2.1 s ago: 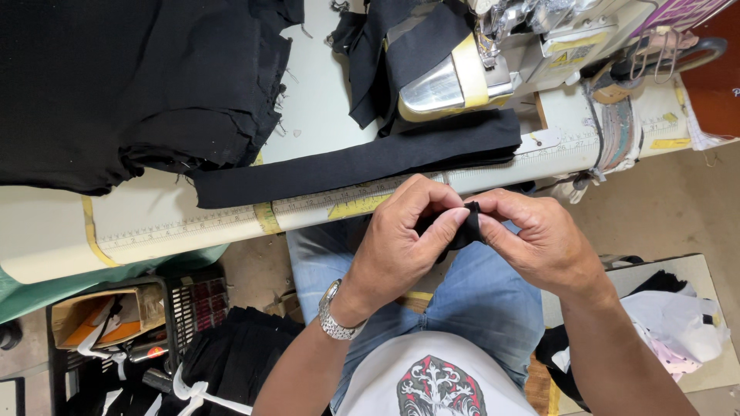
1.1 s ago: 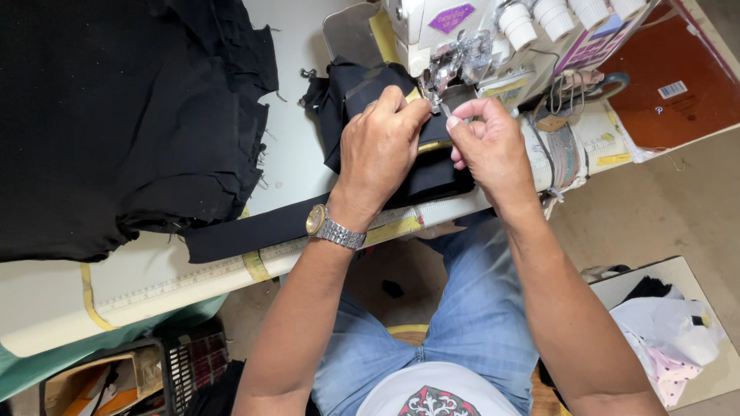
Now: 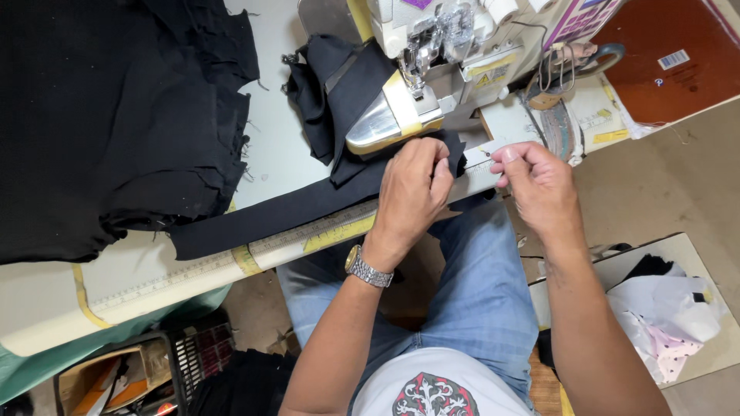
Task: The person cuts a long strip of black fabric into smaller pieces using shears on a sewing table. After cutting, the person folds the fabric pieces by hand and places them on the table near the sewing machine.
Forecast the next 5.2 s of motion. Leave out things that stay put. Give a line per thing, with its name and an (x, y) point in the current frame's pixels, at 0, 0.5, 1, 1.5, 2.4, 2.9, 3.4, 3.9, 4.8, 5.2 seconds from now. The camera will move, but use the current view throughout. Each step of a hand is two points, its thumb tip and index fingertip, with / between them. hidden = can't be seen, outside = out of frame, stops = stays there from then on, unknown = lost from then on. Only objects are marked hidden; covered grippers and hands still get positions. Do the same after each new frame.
black fabric strip: (324, 199) (360, 159) (378, 223) (418, 237) (413, 120) (350, 77) stops
black fabric strip: hidden hidden hidden hidden hidden hidden (318, 199) (407, 161) (421, 232) (416, 232)
left hand: (446, 163)/(445, 158) (223, 242)/(233, 188) (308, 270)/(315, 239) (418, 222)/(415, 217) (395, 96)/(403, 100) (309, 92)/(297, 75) (451, 163)/(446, 161) (387, 193)/(380, 155) (406, 218)/(411, 207) (408, 215)/(409, 215)
right hand: (504, 153)/(491, 156) (473, 112)/(465, 123) (438, 194)/(431, 193) (429, 217)/(416, 219) (432, 102)/(436, 97) (446, 149)/(455, 131) (495, 144)/(492, 132) (451, 146)/(438, 153) (425, 207)/(412, 209) (424, 220)/(418, 225)

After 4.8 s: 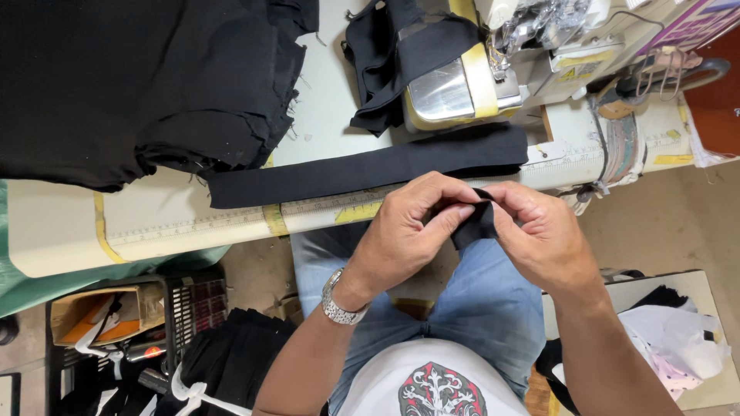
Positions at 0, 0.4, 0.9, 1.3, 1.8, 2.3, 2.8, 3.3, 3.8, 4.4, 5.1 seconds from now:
black fabric strip: (472, 224) (465, 223) (466, 221) (495, 111) (459, 60) (430, 66) stops
black fabric strip: hidden hidden hidden hidden hidden hidden (370, 163) (415, 142) (467, 209) (461, 217) (494, 108)
left hand: (469, 207)/(476, 197) (471, 205)/(470, 205) (467, 199)/(458, 185) (490, 95)/(497, 101) (457, 55)/(457, 57) (457, 127)/(460, 114) (512, 154)/(509, 149) (204, 190)/(223, 141) (465, 199)/(470, 195) (473, 200)/(460, 196) (480, 82)/(487, 86)
right hand: (481, 200)/(466, 199) (476, 213)/(467, 217) (475, 210)/(460, 214) (517, 101)/(520, 85) (503, 90)/(509, 86) (575, 169)/(574, 161) (556, 156)/(546, 154) (582, 108)/(589, 139) (486, 189)/(481, 205) (484, 209)/(469, 217) (509, 92)/(513, 83)

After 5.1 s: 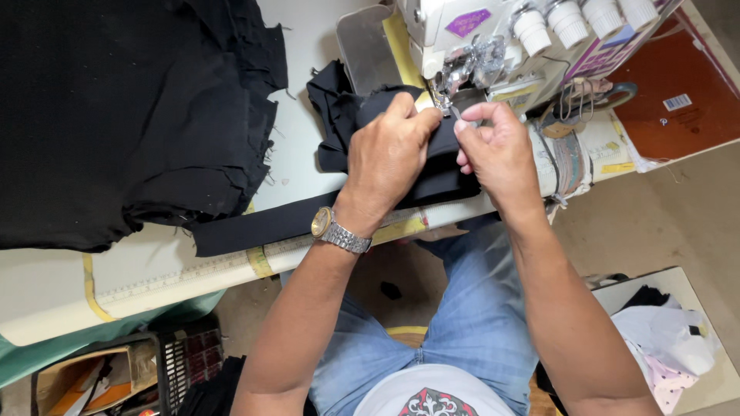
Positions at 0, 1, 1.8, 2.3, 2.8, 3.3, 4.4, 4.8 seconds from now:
black fabric strip: (442, 144) (383, 104) (383, 104) (383, 104) (383, 104) (383, 104) hidden hidden
black fabric strip: hidden (332, 208) (365, 192) (437, 230) (436, 241) (448, 170) (384, 102) (384, 102)
left hand: (431, 122)/(438, 125) (467, 176)/(463, 173) (190, 244)/(200, 201) (429, 228)/(431, 225) (438, 225)/(435, 226) (447, 150)/(455, 146) (468, 182)/(465, 169) (469, 186)/(469, 181)
right hand: (461, 126)/(464, 119) (501, 173)/(501, 161) (525, 146)/(528, 167) (458, 213)/(451, 219) (459, 228)/(442, 232) (469, 148)/(465, 146) (510, 183)/(509, 175) (513, 181)/(505, 182)

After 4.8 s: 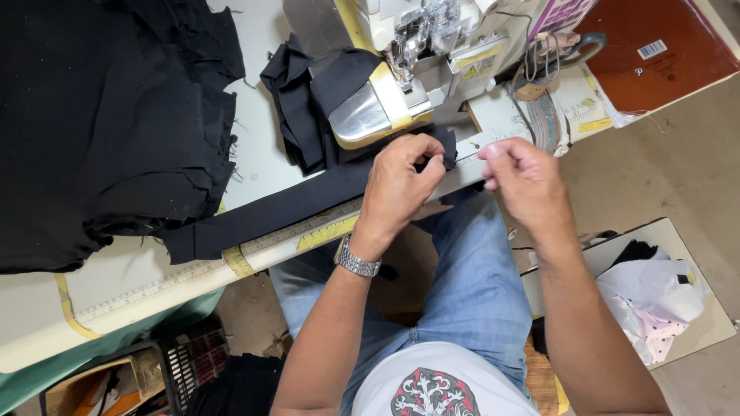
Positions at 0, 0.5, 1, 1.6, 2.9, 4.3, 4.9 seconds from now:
black fabric strip: (312, 196) (343, 169) (416, 203) (418, 222) (355, 71) (344, 84) (344, 84)
black fabric strip: hidden hidden hidden hidden hidden (417, 162) (312, 191)
left hand: (444, 160)/(443, 154) (182, 248)/(193, 191) (385, 217)/(385, 206) (416, 206)/(414, 205) (339, 77)/(329, 63) (434, 181)/(418, 152) unknown
right hand: (488, 150)/(480, 151) (482, 112)/(499, 146) (439, 187)/(437, 193) (436, 206)/(421, 207) (448, 125)/(450, 115) (442, 140)/(432, 145) (463, 116)/(461, 110)

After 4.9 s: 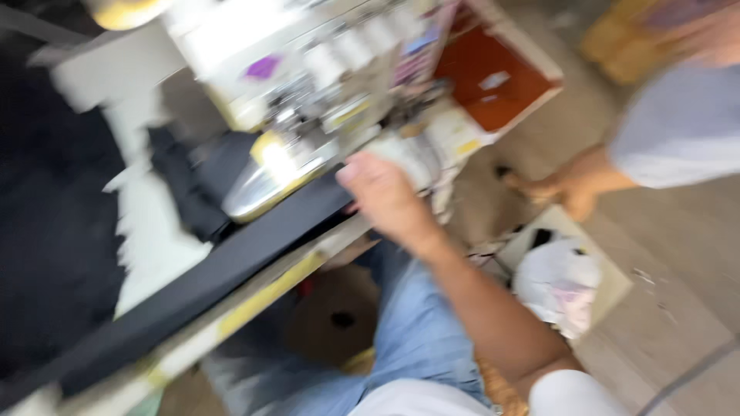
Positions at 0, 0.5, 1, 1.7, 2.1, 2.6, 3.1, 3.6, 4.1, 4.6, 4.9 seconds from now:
black fabric strip: (220, 275) (276, 321) (332, 283) (313, 225) (289, 181) (209, 155) (209, 163) stops
black fabric strip: hidden hidden hidden hidden hidden hidden hidden hidden hidden (171, 301) (159, 310)
stack of black fabric strips: (220, 300) (220, 300) (220, 300) (220, 300) (220, 300) (220, 300) (237, 266) (212, 283) (164, 309) stops
right hand: (346, 170)/(345, 164) (294, 276)/(284, 277) (341, 261)/(329, 260) (326, 204)/(319, 207) (300, 158)/(305, 152) (330, 171)/(332, 164) (296, 211)/(316, 208) (284, 221)/(310, 222) (326, 200)/(317, 183) (343, 209)/(335, 199) (333, 214)/(326, 206)

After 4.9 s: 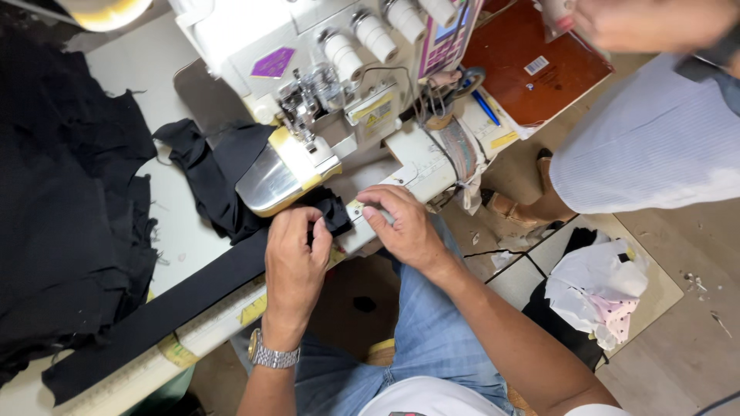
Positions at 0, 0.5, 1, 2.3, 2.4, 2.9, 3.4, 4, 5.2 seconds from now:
black fabric strip: (191, 296) (196, 294) (213, 281) (261, 256) (256, 255) (223, 269) (405, 246) (290, 278) (352, 281)
left hand: (319, 222)/(319, 216) (307, 224)/(312, 225) (311, 237)/(313, 229) (229, 297)/(212, 240) (184, 317)/(169, 258) (13, 383)/(13, 335) (233, 285)/(245, 229) (140, 378)/(157, 370) (342, 274)/(333, 279)
right hand: (364, 208)/(357, 198) (375, 201)/(368, 203) (336, 217)/(329, 208) (304, 229)/(297, 228) (330, 208)/(323, 203) (389, 182)/(394, 193) (557, 216)/(542, 204) (413, 222)/(414, 221) (372, 269)/(358, 265)

